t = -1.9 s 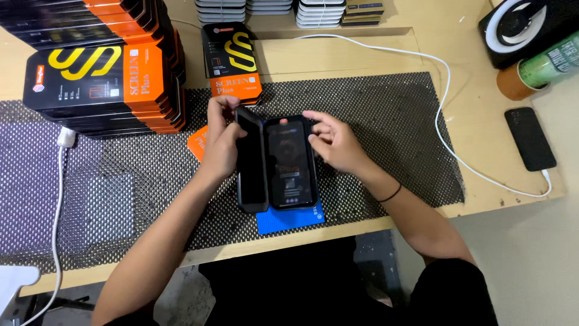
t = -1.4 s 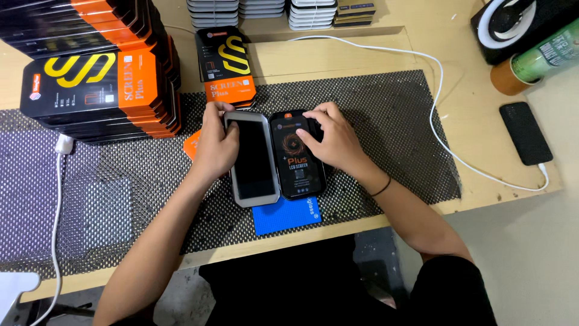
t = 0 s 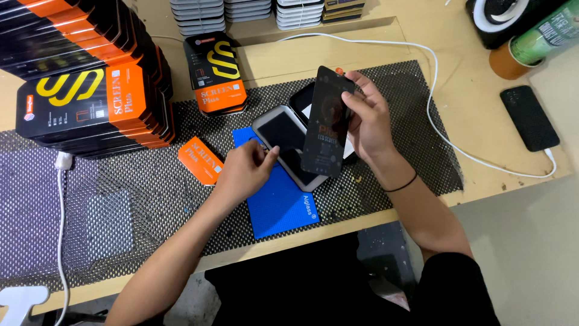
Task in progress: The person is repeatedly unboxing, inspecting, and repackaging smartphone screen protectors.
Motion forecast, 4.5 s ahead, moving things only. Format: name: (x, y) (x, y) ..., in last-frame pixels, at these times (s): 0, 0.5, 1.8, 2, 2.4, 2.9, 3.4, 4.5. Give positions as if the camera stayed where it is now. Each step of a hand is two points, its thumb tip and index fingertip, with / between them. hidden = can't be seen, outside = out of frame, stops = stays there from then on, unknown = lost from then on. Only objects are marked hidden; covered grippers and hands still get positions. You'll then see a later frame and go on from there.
hinged black and silver tin case: (306, 139) (339, 115) stops
phone screen with printed film and orange back: (327, 122) (323, 126) (284, 169) (283, 167) (273, 159) (268, 161) (271, 167) (271, 167)
left hand: (276, 146)/(262, 164) (278, 149)/(284, 142) (261, 171)/(259, 148) (260, 169)/(259, 152) (254, 156)/(259, 138) (259, 143)/(249, 128) (257, 154)/(247, 130) (261, 134)/(256, 132)
right hand: (347, 95)/(350, 76) (341, 98)/(343, 79) (286, 149)/(279, 122) (284, 146)/(278, 119) (280, 138)/(280, 112) (277, 139)/(273, 111) (274, 146)/(269, 124) (274, 209)/(280, 203)

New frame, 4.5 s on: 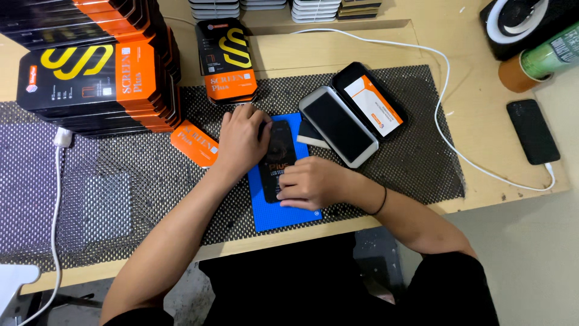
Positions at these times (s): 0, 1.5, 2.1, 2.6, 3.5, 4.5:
left hand: (269, 127)/(265, 124) (283, 143)/(280, 145) (254, 144)/(250, 147) (234, 155)/(228, 160) (222, 139)/(220, 137) (277, 173)/(270, 169)
right hand: (280, 203)/(286, 197) (279, 199)/(283, 193) (278, 212)/(286, 208) (278, 219)/(287, 206) (278, 220)/(290, 206) (298, 214)/(282, 197)

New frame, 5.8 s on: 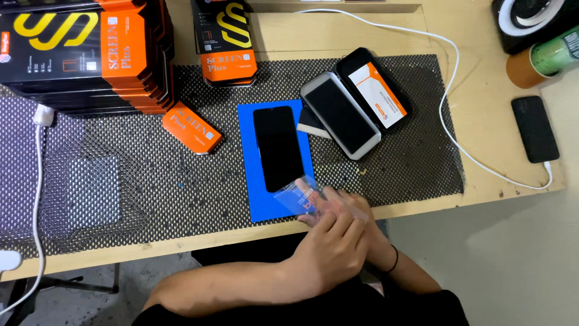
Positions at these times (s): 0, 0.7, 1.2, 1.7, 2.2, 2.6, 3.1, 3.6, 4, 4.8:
hinged black and silver tin case: (356, 103) (356, 103) (356, 103) (356, 103) (355, 100) (376, 70) (375, 75) stops
black squeegee with white felt edge: (310, 122) (310, 122) (310, 122) (310, 122) (310, 122) (310, 122) (326, 130) (283, 189) stops
left hand: (364, 234)/(356, 238) (344, 240)/(336, 244) (312, 216)/(313, 224) (290, 141)/(281, 146) (267, 106)/(261, 106) (268, 111)/(263, 109) (268, 108)/(260, 109) (268, 105)/(263, 104) (270, 102)/(264, 101) (275, 101)/(269, 101)
right hand: (297, 224)/(297, 186) (305, 213)/(298, 184) (300, 215)/(299, 184) (316, 193)/(313, 166) (332, 144)/(339, 131) (342, 109)/(341, 97) (322, 138)/(335, 131) (294, 188)/(292, 186) (296, 187)/(290, 187) (287, 179)/(288, 187)

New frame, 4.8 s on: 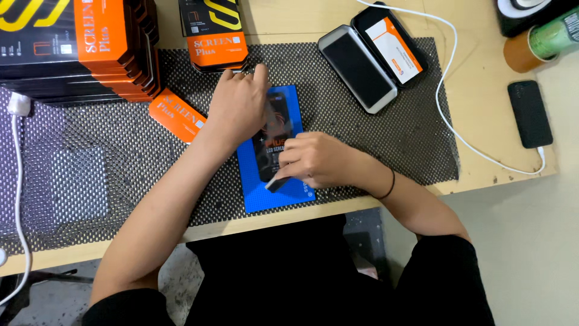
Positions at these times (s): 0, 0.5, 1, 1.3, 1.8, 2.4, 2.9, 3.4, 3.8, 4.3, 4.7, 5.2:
phone screen with printed film and orange back: (274, 138) (274, 138) (274, 138) (274, 138) (274, 138) (274, 138) (274, 138) (273, 139) (276, 131) (308, 82) (291, 74) (259, 56)
black squeegee with white felt edge: (280, 180) (273, 176) (266, 155) (275, 173) (261, 132) (252, 105) (294, 75) (314, 96) (333, 96) stops
left hand: (269, 87)/(262, 87) (261, 92)/(261, 84) (260, 91)/(261, 84) (263, 93)/(259, 86) (258, 83)/(258, 79) (222, 87)/(235, 75) (260, 123)/(243, 87) (269, 144)/(246, 99) (264, 107)/(253, 86) (318, 149)/(294, 90) (265, 103)/(280, 83) (259, 92)/(261, 64)
right hand: (282, 168)/(283, 176) (281, 168)/(279, 171) (276, 148)/(271, 150) (280, 161)/(280, 165) (273, 126)/(268, 130) (269, 106)/(261, 105) (295, 79)/(293, 51) (311, 99)/(310, 73) (290, 119)/(283, 112) (312, 92)/(313, 69) (298, 110)/(297, 70) (286, 108)/(279, 100)

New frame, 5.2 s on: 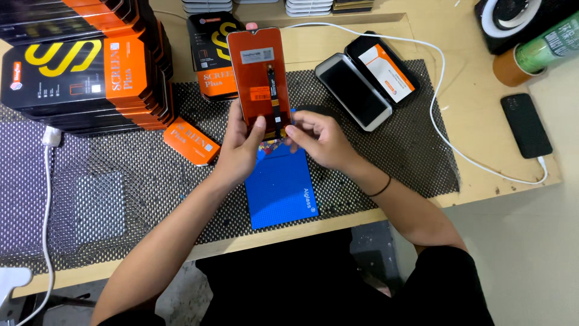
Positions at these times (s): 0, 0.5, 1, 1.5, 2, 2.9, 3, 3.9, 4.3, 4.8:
phone screen with printed film and orange back: (260, 85) (265, 84) (269, 87) (269, 86) (269, 86) (252, 101) (247, 97) (246, 98) (256, 104) (263, 108)
left hand: (261, 116)/(261, 91) (278, 140)/(271, 92) (277, 144)/(268, 90) (273, 138)/(265, 91) (276, 130)/(266, 90) (247, 103)/(245, 87) (242, 102)/(240, 86) (239, 101)/(237, 86) (252, 106)/(251, 91) (248, 108)/(257, 94)
right hand: (285, 130)/(279, 122) (281, 142)/(276, 127) (283, 140)/(279, 139) (283, 142)/(278, 133) (271, 148)/(270, 118) (276, 163)/(274, 117) (275, 165)/(272, 122) (279, 192)/(266, 179) (280, 188)/(267, 171) (281, 176)/(270, 147)

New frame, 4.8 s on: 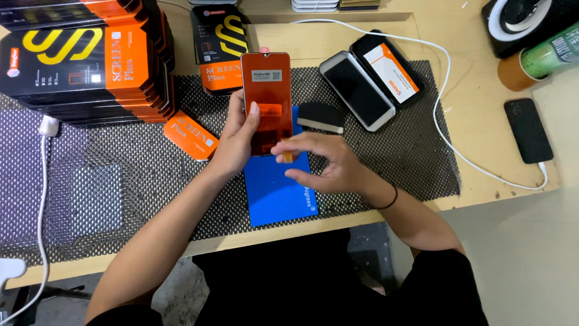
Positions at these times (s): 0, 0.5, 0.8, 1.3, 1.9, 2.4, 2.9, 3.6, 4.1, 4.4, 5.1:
hinged black and silver tin case: (371, 81) (371, 81) (371, 81) (371, 81) (371, 81) (373, 80) (369, 81) (288, 150) (288, 156) (288, 151) (267, 155)
phone screen with printed film and orange back: (268, 104) (285, 110) (293, 126) (308, 192) (304, 139) (276, 112) (248, 86) (246, 84) (306, 122) (346, 84) (337, 97)
left hand: (253, 104)/(262, 90) (291, 144)/(279, 94) (285, 166)/(294, 112) (281, 212)/(321, 173) (281, 145)/(296, 133) (260, 107)/(268, 105) (225, 89)/(229, 85) (223, 86)/(226, 82) (292, 128)/(294, 117) (316, 173)/(299, 129) (291, 158)/(283, 146)
right hand: (285, 174)/(275, 145) (300, 135)/(300, 90) (337, 101)/(341, 61) (361, 172)/(306, 177) (302, 130)/(303, 119) (318, 103)/(325, 89) (345, 102)/(341, 90) (278, 163)/(270, 161) (316, 114)/(302, 108) (360, 71)/(353, 60) (349, 84)/(366, 49)

